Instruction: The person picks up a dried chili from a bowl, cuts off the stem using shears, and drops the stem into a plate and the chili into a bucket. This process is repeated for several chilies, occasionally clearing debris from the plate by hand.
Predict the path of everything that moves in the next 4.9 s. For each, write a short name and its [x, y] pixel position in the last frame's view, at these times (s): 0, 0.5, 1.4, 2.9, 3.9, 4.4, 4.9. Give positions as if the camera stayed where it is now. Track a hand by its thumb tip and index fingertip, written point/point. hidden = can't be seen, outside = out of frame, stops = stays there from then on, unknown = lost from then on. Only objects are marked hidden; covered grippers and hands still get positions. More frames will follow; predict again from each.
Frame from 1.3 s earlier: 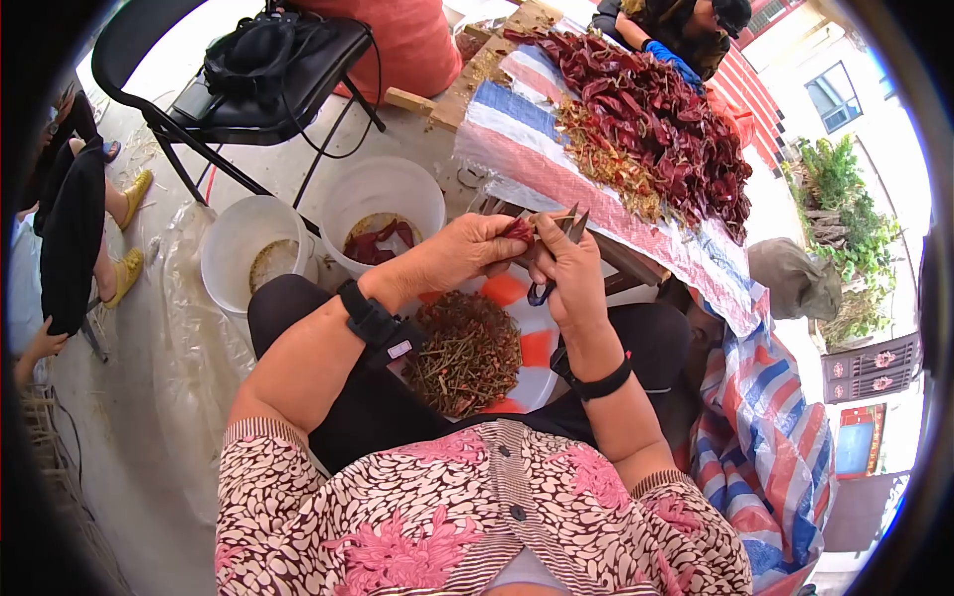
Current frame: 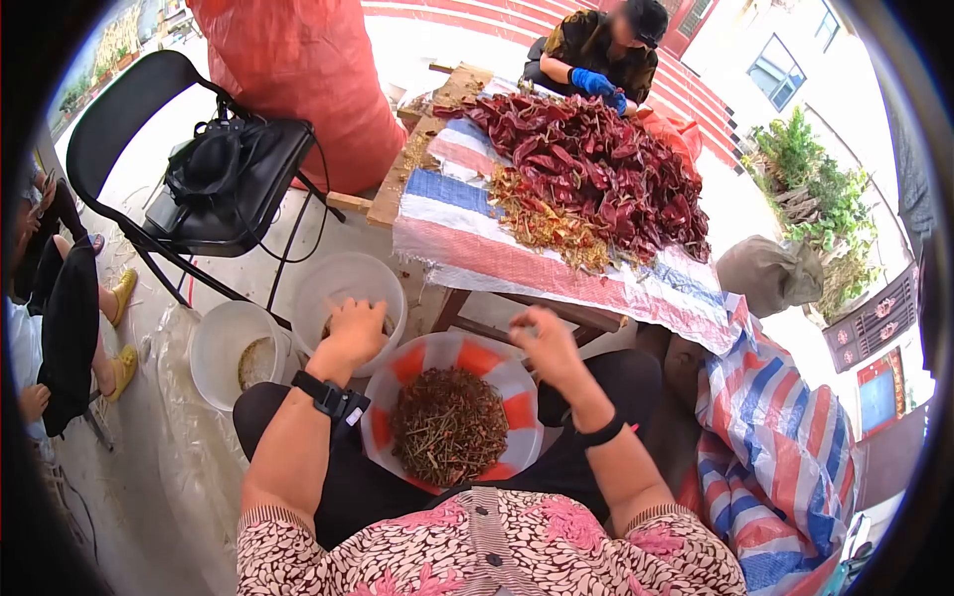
small metal shears: [526, 331] [528, 322] [531, 301] [512, 326] hidden hidden [582, 216]
dried red chili: hidden hidden [459, 320] [424, 316] hidden hidden hidden
left hand: [377, 335]/[378, 310] [397, 361]/[399, 345] [470, 323]/[481, 289] [430, 324]/[433, 311] [394, 357]/[391, 339] [395, 362]/[397, 344] [411, 346]/[415, 332]
right hand: [515, 333]/[515, 325] [576, 181]/[579, 187] [506, 289]/[501, 288] [490, 330]/[492, 338] [577, 181]/[582, 180] [573, 172]/[573, 173] [591, 174]/[592, 176]

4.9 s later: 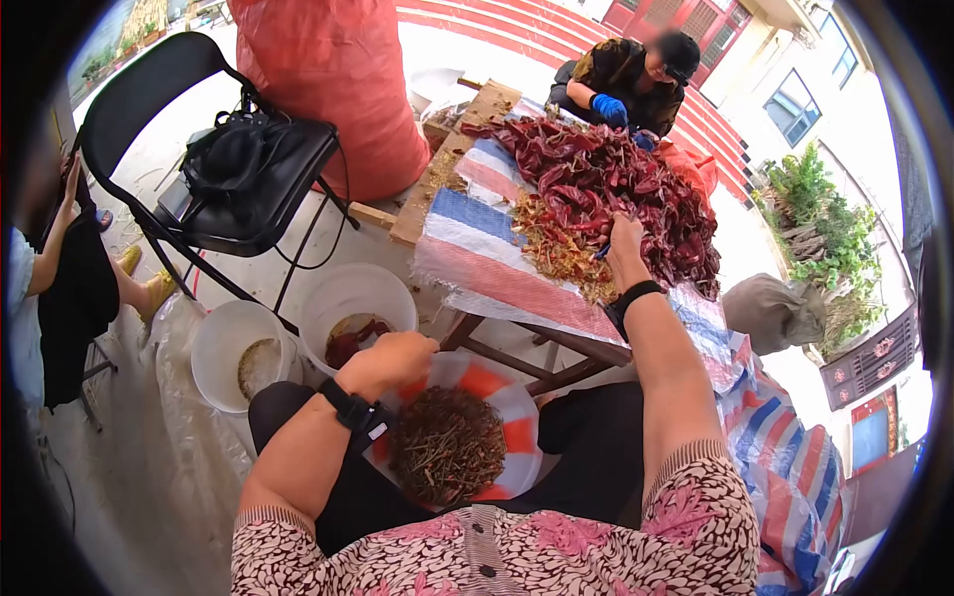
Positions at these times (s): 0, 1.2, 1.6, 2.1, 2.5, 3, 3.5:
small metal shears: [602, 250] hidden [513, 348] [504, 387] [502, 359] [493, 359] [495, 374]
dried red chili: hidden [469, 318] [439, 304] [460, 332] [466, 335] [463, 342] [472, 353]
left hand: [425, 369]/[430, 354] [475, 324]/[477, 324] [446, 308]/[461, 316] [455, 335]/[467, 318] [460, 342]/[468, 336] [463, 352]/[470, 350] [465, 358]/[469, 351]
right hand: [615, 209]/[615, 210] [490, 331]/[485, 320] [486, 329]/[494, 329] [497, 401]/[504, 386] [499, 371]/[504, 343] [489, 371]/[495, 348] [496, 364]/[488, 362]

